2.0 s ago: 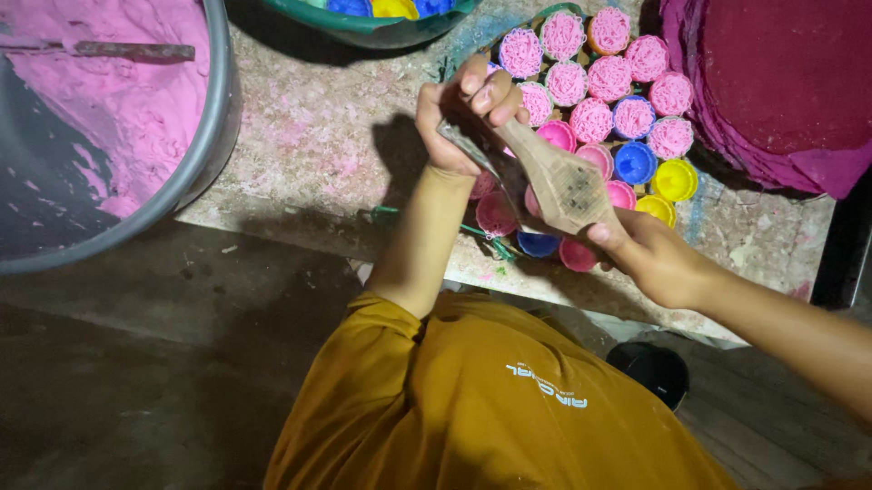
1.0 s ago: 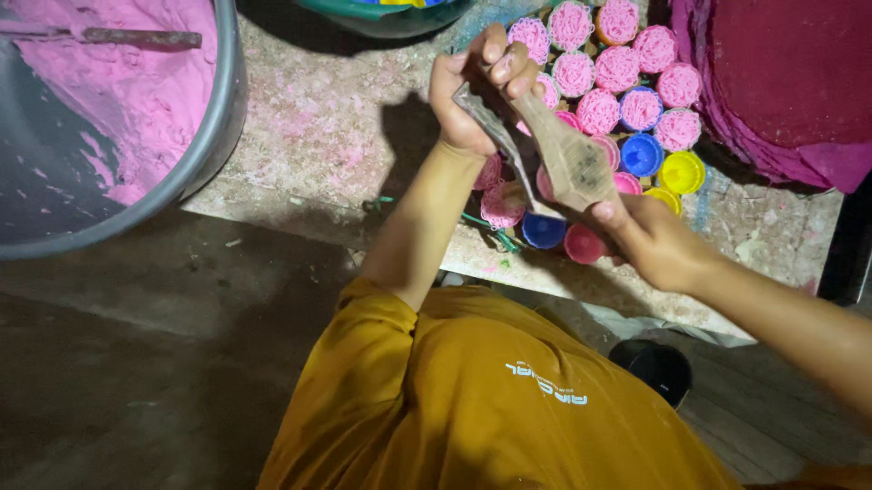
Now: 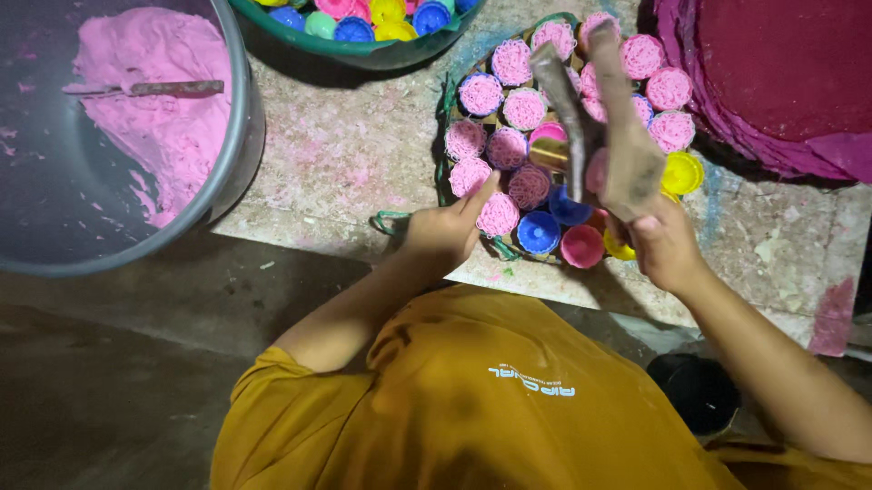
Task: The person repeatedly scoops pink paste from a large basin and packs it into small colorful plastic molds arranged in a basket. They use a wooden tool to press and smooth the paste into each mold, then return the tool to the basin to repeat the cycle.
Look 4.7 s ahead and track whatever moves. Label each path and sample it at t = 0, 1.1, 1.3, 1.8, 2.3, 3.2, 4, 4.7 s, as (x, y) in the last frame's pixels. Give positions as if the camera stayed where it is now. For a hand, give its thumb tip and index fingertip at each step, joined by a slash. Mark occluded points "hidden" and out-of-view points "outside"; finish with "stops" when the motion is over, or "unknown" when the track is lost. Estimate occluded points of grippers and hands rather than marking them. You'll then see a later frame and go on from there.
wooden dough press with brass nozzle: (610, 152) (628, 189) (607, 184) (595, 180) (601, 184) (664, 151) (427, 376) outside
left hand: (467, 228)/(484, 181) (524, 65)/(547, 97) (511, 73)/(527, 105) (507, 70)/(520, 103) (518, 68)/(528, 97) (564, 206)/(564, 146) (421, 350)/(431, 347) (11, 416)/(65, 390)
right hand: (646, 221)/(607, 212) (683, 217)/(676, 266) (652, 213)/(650, 259) (628, 214)/(631, 240) (634, 213)/(636, 230) (697, 198)/(680, 227) (490, 382)/(498, 306) (185, 153)/(156, 137)

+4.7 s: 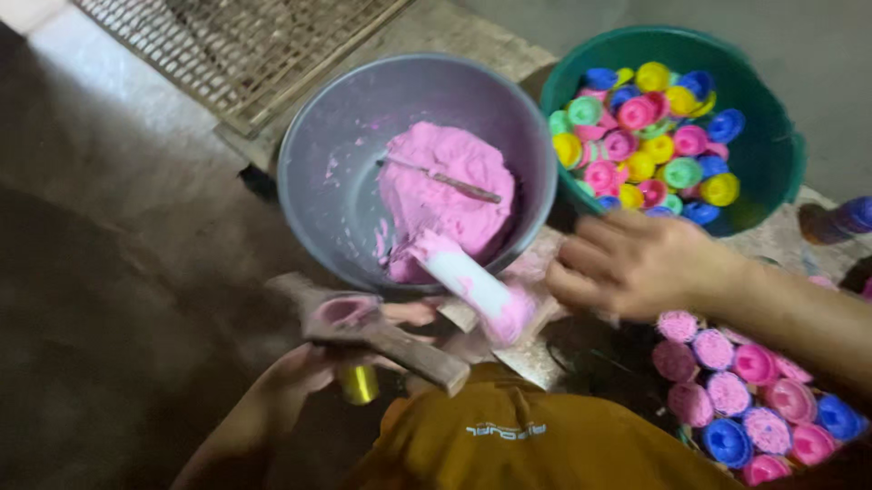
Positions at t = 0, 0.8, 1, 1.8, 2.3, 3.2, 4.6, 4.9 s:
wooden dough press with brass nozzle: (388, 327) (316, 206) (316, 206) (315, 195) (407, 226) (415, 229) (375, 207) (405, 210)
knife with wooden handle: (441, 178) (415, 162) (422, 174) (451, 226) (537, 229) (479, 242) (484, 217) (475, 232)
left hand: (405, 421)/(425, 416) (350, 230)/(355, 233) (355, 230)/(355, 225) (345, 217)/(345, 219) (422, 233)/(410, 185) (426, 252)/(426, 202) (391, 222)/(371, 171) (421, 223)/(399, 176)
right hand: (568, 280)/(565, 265) (432, 163)/(421, 160) (394, 165)/(401, 163) (464, 236)/(447, 231) (563, 225)/(557, 238) (483, 273)/(469, 250) (535, 235)/(512, 204) (484, 256)/(474, 235)

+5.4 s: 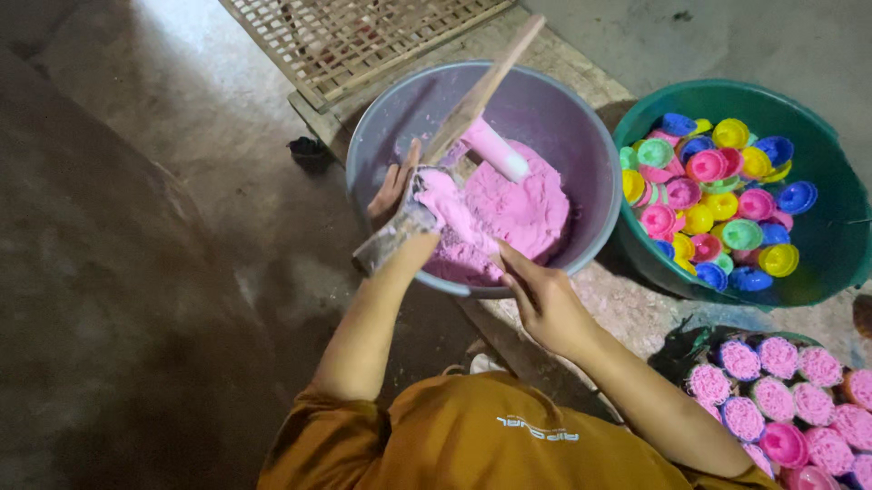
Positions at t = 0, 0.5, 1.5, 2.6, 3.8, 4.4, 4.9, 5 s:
wooden dough press with brass nozzle: (436, 180) (435, 176) outside outside outside outside outside (792, 484)
left hand: (449, 195)/(420, 146) (447, 190)/(411, 141) outside/(710, 460) (628, 416)/(624, 380) (784, 426)/outside (748, 383)/(779, 372) (718, 350)/(750, 365) (717, 343)/(743, 360)
right hand: (509, 279)/(500, 239) (516, 269)/(506, 238) outside outside outside outside outside outside

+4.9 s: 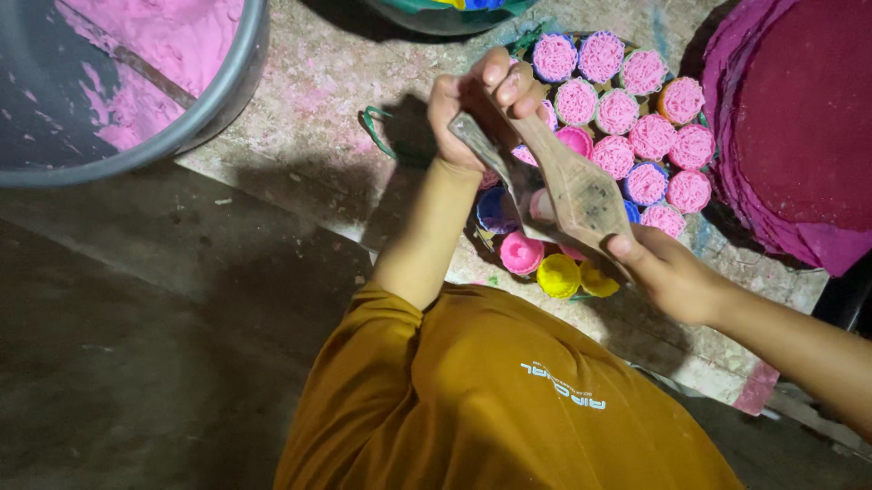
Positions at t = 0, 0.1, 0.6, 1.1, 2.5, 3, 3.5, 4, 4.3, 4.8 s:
wooden dough press with brass nozzle: (572, 197) (559, 196) (566, 191) (556, 184) (596, 230) (598, 192) (617, 184) (657, 169) (704, 209) (610, 234)
left hand: (451, 81)/(488, 85) (446, 72)/(478, 81) (456, 66)/(485, 73) (453, 54)/(482, 60) (509, 124)/(582, 97) (519, 71)/(530, 91) (542, 46)/(594, 77) (508, 203)/(542, 173) (517, 203)/(543, 177) (532, 141)/(581, 118)
right hand: (616, 239)/(591, 240) (600, 241)/(577, 239) (607, 229)/(587, 237) (602, 223)/(578, 246) (647, 264)/(599, 276) (622, 227)/(607, 247) (654, 229)/(630, 241) (692, 234)/(635, 225) (739, 296)/(661, 242) (667, 283)/(607, 269)

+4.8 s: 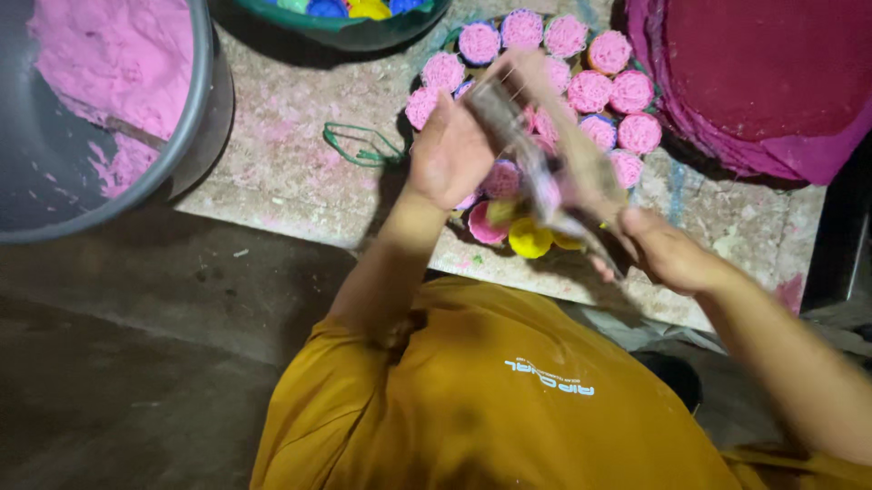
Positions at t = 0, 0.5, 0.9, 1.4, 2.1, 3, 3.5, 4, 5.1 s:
wooden dough press with brass nozzle: (561, 177) (531, 205) (522, 201) (524, 194) (547, 181) (606, 155) (575, 392) (554, 442) (21, 133)
knife with wooden handle: (123, 128) (123, 128) (123, 128) (123, 128) (123, 128) (123, 128) (123, 128) (123, 128) (120, 96)
left hand: (458, 104)/(503, 77) (419, 118)/(442, 143) (411, 116)/(429, 138) (416, 107)/(432, 132) (440, 88)/(460, 112) (472, 237)/(475, 210) (597, 399)/(625, 363) (524, 473)/(548, 421) (72, 196)/(51, 165)
right hand: (630, 212)/(579, 218) (579, 220)/(581, 249) (557, 221)/(552, 233) (563, 216)/(558, 218) (589, 196)/(597, 213) (650, 200)/(606, 211) (635, 386)/(639, 331) (647, 449)/(642, 388) (35, 72)/outside

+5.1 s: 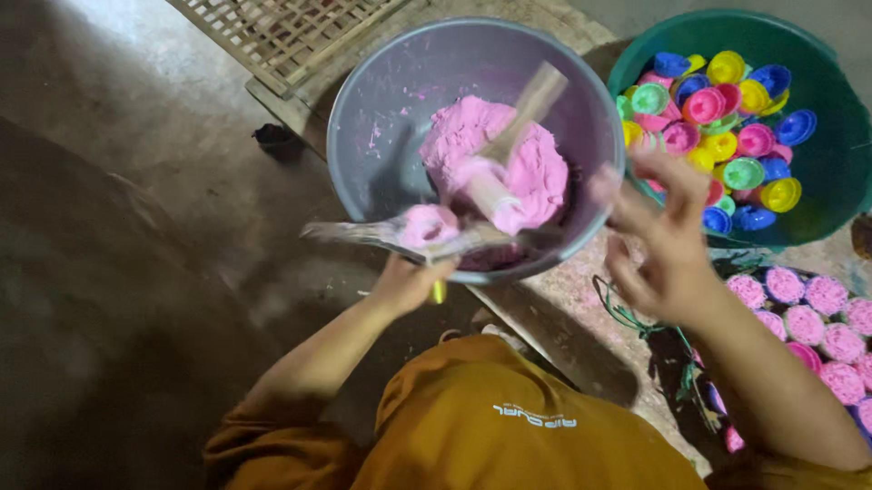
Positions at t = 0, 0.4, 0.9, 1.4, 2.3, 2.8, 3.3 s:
wooden dough press with brass nozzle: (456, 211) (392, 186) (399, 202) (395, 177) (435, 184) (442, 178) (467, 176)
knife with wooden handle: (505, 207) (499, 195) (489, 226) (537, 238) (549, 220) (539, 222) (507, 207)
left hand: (452, 264)/(455, 237) (419, 220)/(415, 204) (429, 220)/(413, 201) (425, 196)/(396, 175) (456, 219)/(442, 175) (456, 203)/(439, 147) (476, 206)/(475, 138)
right hand: (615, 234)/(597, 184) (507, 208)/(505, 193) (509, 248)/(493, 233) (599, 261)/(553, 236) (623, 259)/(581, 218) (591, 261)/(565, 224) (533, 225)/(525, 206)

